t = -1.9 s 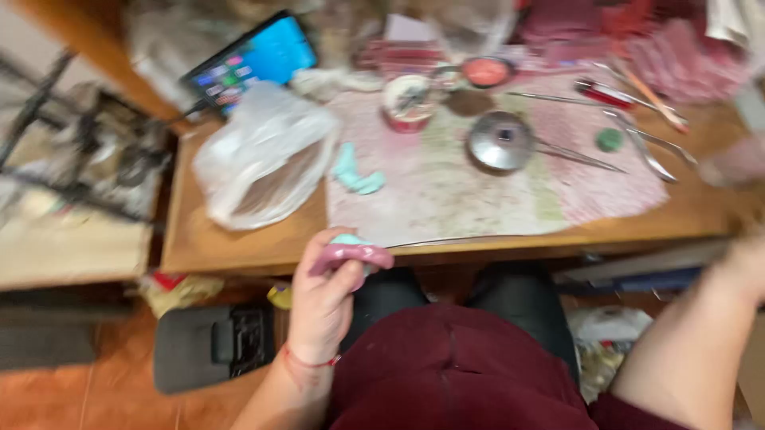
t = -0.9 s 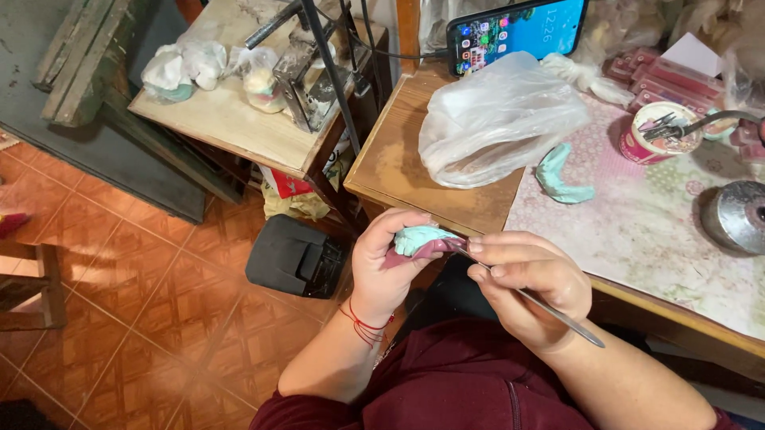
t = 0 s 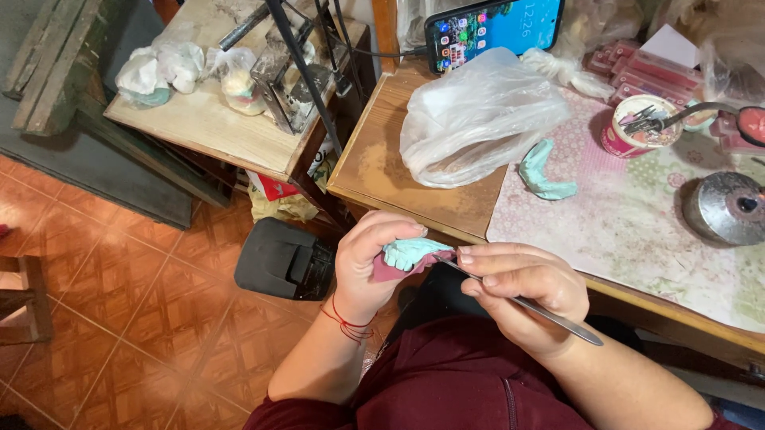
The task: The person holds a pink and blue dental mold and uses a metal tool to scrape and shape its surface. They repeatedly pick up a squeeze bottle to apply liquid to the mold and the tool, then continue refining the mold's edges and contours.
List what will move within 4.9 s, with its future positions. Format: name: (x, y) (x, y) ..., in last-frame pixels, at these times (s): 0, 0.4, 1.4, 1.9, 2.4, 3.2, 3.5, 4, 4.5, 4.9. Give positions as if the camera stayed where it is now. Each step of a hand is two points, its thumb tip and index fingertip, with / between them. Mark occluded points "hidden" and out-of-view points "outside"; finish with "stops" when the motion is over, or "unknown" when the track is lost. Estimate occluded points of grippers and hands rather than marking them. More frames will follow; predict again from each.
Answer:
pink and blue dental mold: (411, 257) (411, 259) (426, 238) (421, 236) (423, 238) (446, 245) (463, 258) (581, 319) (691, 373) (754, 393)
metal scalpel: (524, 301) (523, 300) (531, 302) (529, 301) (527, 312) (563, 293) (573, 294) outside outside outside
left hand: (433, 259)/(420, 233) (427, 259)/(414, 237) (426, 247)/(410, 218) (429, 241)/(415, 216) (432, 242)/(440, 235) (449, 253)/(437, 222) (484, 268)/(466, 236) (592, 345)/(597, 308) (690, 384)/(699, 352) (752, 399)/(763, 372)
right hand: (466, 286)/(486, 287) (461, 281)/(480, 286) (478, 272)/(496, 279) (480, 271)/(498, 281) (481, 279)/(498, 288) (503, 262)/(524, 258) (506, 275)/(549, 271) outside outside outside

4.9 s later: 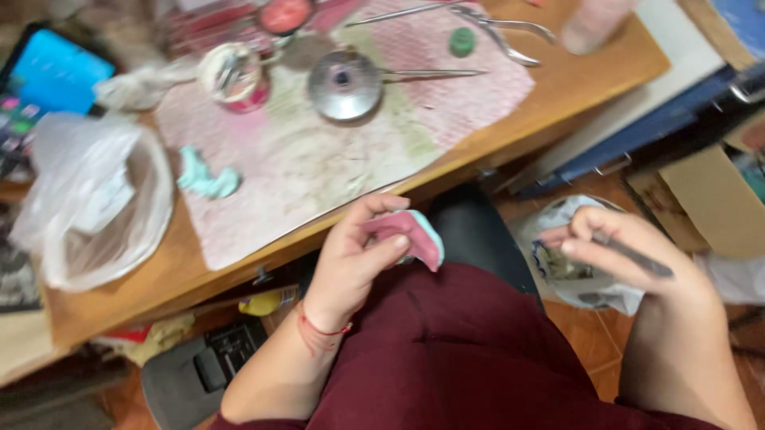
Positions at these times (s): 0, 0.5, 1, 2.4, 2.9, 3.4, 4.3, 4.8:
pink and blue dental mold: (409, 234) (367, 236) (346, 242) (274, 169) (268, 182) (262, 188) (292, 203) (283, 226)
metal scalpel: (624, 251) (466, 261) (491, 262) (455, 121) (396, 221) (415, 211) (617, 132) (393, 235)
translucent squeeze bottle: (595, 23) (595, 23) (595, 23) (395, 116) (330, 196) (350, 183) (568, 27) (568, 27)
left hand: (407, 241)/(407, 211) (379, 245)/(366, 214) (359, 249)/(340, 209) (283, 177)/(255, 148) (272, 180)/(240, 170) (270, 186)/(236, 176) (286, 212)/(280, 178) (272, 236)/(279, 200)
right hand: (566, 246)/(590, 249) (401, 258)/(445, 245) (465, 234)/(418, 216) (408, 117)/(430, 100) (346, 228)/(388, 195) (366, 212)/(410, 186) (612, 102)/(571, 74) (347, 240)/(346, 232)

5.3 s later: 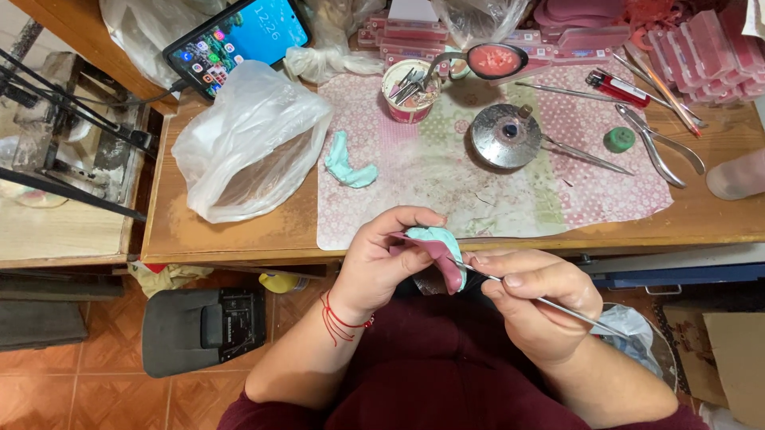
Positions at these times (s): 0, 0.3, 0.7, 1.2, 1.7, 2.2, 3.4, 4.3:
pink and blue dental mold: (435, 252) (430, 253) (427, 252) (421, 248) (426, 256) (442, 251) (461, 245) (445, 240)
metal scalpel: (544, 301) (535, 299) (535, 304) (535, 308) (539, 311) (545, 323) (527, 271) (757, 202)
translucent squeeze bottle: (738, 176) (738, 176) (738, 176) (738, 176) (738, 176) (738, 176) (738, 176) (764, 165)
left hand: (430, 254)/(439, 227) (433, 254)/(434, 230) (429, 256)/(428, 230) (424, 254)/(422, 227) (426, 263)/(428, 233) (441, 255)/(442, 228) (465, 246)/(436, 198) (449, 245)/(451, 214)
right hand: (488, 292)/(512, 288) (482, 291)/(504, 289) (481, 293)/(502, 292) (484, 293)/(505, 294) (487, 302)/(508, 298) (493, 293)/(508, 297) (482, 264)/(513, 253) (720, 174)/outside

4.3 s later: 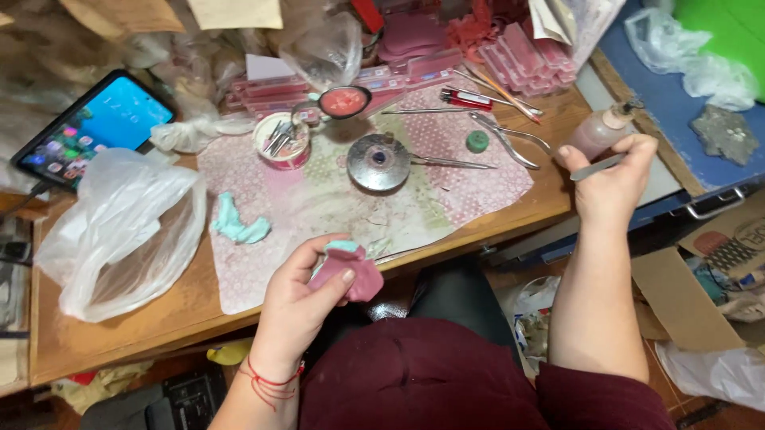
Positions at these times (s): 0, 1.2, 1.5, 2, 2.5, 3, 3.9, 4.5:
pink and blue dental mold: (348, 270) (308, 255) (304, 255) (309, 261) (323, 261) (367, 282) (352, 272) (352, 270)
metal scalpel: (600, 166) (450, 232) (420, 266) (420, 266) (486, 251) (613, 164) (414, 328) (390, 338)
translucent squeeze bottle: (596, 135) (407, 217) (370, 252) (368, 254) (445, 224) (599, 138) (533, 171) (533, 171)
left hand: (352, 274)/(348, 244) (300, 268)/(273, 228) (306, 266)/(267, 225) (310, 272)/(274, 233) (308, 266)/(281, 228) (361, 281)/(372, 264) (349, 268)/(342, 248) (345, 270)/(341, 249)
right hand: (569, 149)/(622, 153) (414, 237)/(444, 209) (372, 279)/(413, 251) (374, 277)/(416, 260) (440, 243)/(486, 234) (578, 153)/(628, 145) (378, 305)/(374, 295) (348, 298)/(353, 312)

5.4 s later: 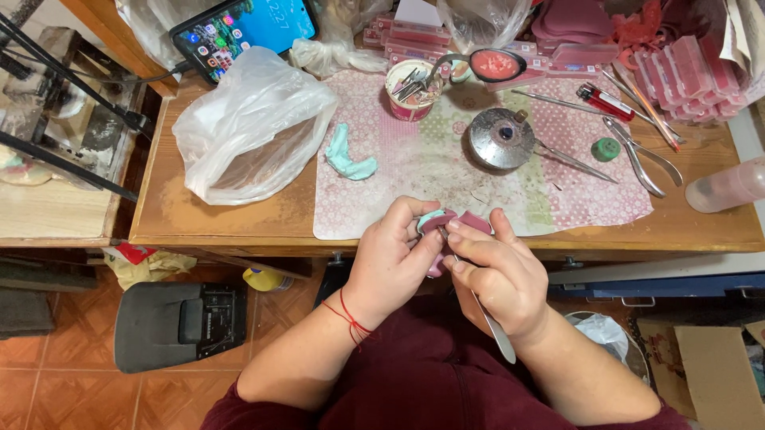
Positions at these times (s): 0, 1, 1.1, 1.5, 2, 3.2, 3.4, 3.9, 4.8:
pink and blue dental mold: (448, 233) (441, 245) (441, 246) (439, 262) (440, 285) (453, 253) (457, 265) (438, 253) (435, 236)
metal scalpel: (480, 305) (514, 292) (519, 290) (529, 297) (543, 299) (532, 283) (530, 299) (635, 297) (587, 207)
translucent squeeze bottle: (727, 188) (727, 188) (727, 188) (727, 188) (727, 188) (727, 188) (727, 188) (727, 188) (543, 184)
left hand: (435, 235)/(439, 211) (438, 238)/(446, 217) (437, 239)/(446, 219) (435, 251)/(447, 231) (439, 272)/(453, 255) (465, 259)/(444, 232) (471, 267)/(451, 240) (445, 262)/(444, 230) (439, 229)/(442, 208)
right hand: (446, 255)/(453, 270) (457, 254)/(470, 263) (460, 256)/(468, 262) (465, 264)/(472, 273) (475, 280)/(471, 273) (471, 272)/(513, 268) (472, 275)/(510, 286) (634, 265)/(605, 267) (548, 185)/(573, 182)

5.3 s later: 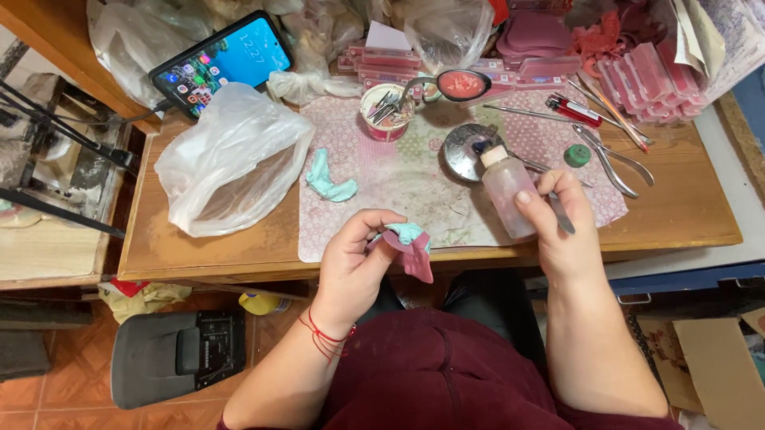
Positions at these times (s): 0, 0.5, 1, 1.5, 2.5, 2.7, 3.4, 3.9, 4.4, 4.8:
pink and blue dental mold: (408, 247) (407, 246) (405, 246) (431, 264) (431, 279) (433, 279) (429, 280) (428, 281) (424, 278) (417, 273)
metal scalpel: (558, 210) (501, 283) (505, 290) (707, 214) (492, 268) (493, 265) (541, 306) (535, 324) (526, 314) (514, 300)
translucent squeeze bottle: (510, 193) (456, 265) (462, 269) (706, 179) (693, 178) stops
left hand: (409, 239)/(412, 221) (403, 237)/(404, 218) (407, 240)/(410, 220) (430, 258)/(434, 238) (434, 271)/(435, 251) (435, 272)/(435, 250) (436, 272)/(437, 258) (438, 277)/(442, 261) (431, 270)/(438, 260) (412, 261)/(431, 250)
right hand: (520, 191)/(540, 191) (446, 295)/(492, 273) (454, 293)/(499, 279) (669, 191)/(730, 201) (440, 265)/(445, 265) (443, 262)/(450, 266) (492, 295)/(493, 276) (474, 304)/(492, 302) (463, 297)/(482, 297) (447, 280)/(464, 286)

